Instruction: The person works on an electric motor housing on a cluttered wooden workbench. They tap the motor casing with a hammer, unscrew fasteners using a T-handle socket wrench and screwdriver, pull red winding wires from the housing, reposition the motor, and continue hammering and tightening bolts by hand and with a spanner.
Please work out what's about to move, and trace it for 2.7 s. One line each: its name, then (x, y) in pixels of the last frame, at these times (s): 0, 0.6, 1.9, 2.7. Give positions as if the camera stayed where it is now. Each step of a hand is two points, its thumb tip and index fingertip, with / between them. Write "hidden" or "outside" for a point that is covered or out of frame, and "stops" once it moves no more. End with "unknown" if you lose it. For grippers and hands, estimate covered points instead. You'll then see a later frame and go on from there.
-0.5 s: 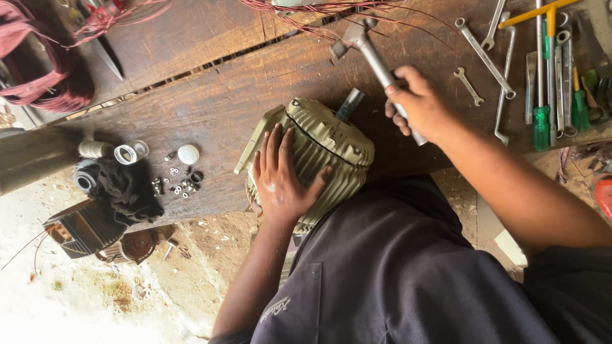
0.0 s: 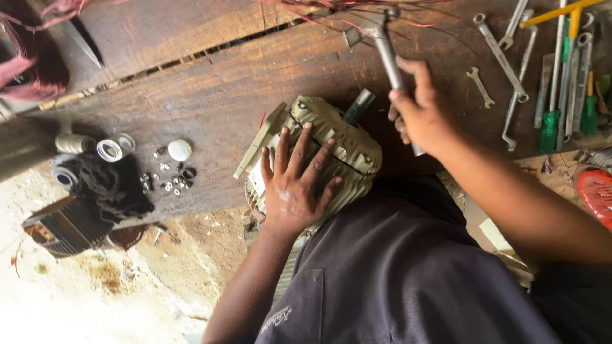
ball-peen hammer with metal handle: (390, 65) (362, 98) (432, 123) (443, 113)
left hand: (340, 180)/(332, 139) (342, 182)/(335, 140) (351, 195)/(342, 133) (343, 189)/(337, 142)
right hand: (388, 101)/(387, 73) (382, 113)/(381, 92) (448, 154)/(445, 133) (452, 137)/(448, 138)

